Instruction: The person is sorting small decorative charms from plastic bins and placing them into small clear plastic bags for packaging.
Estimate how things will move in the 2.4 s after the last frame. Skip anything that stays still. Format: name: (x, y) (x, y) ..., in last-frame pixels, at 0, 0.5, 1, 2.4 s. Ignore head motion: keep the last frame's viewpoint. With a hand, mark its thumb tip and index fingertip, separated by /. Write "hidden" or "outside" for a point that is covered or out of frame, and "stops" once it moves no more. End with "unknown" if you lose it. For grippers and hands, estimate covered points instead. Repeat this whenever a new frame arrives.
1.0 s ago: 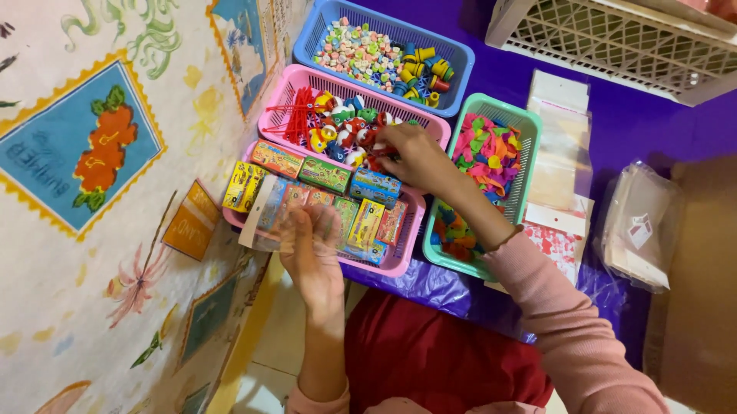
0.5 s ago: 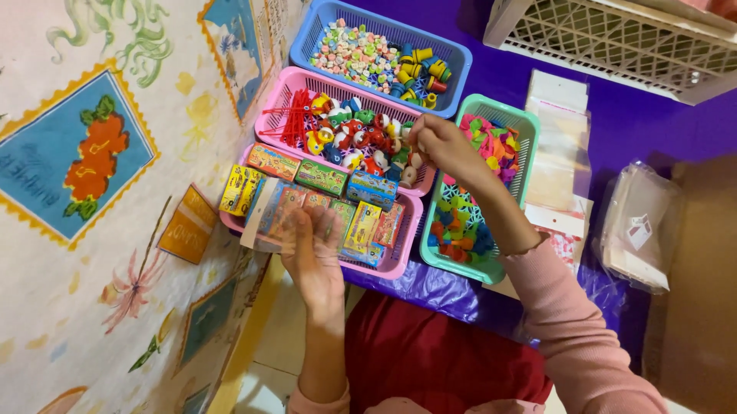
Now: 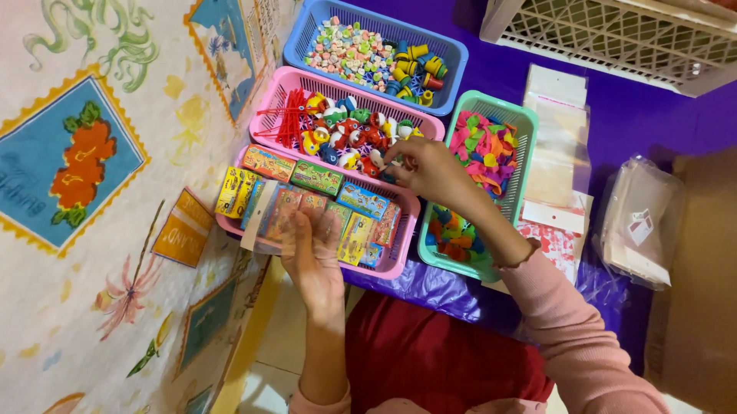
clear plastic bag with white header: (290, 223) (293, 223) (301, 223) (276, 230)
small blue toy charm: (388, 175) (389, 173) (416, 152) hidden
left hand: (301, 222)/(302, 212) (304, 221)/(307, 212) (311, 217)/(317, 211) (291, 224)/(296, 217)
right hand: (392, 175)/(386, 164) (395, 183)/(388, 164) (424, 155)/(423, 143) (319, 149)/(316, 139)

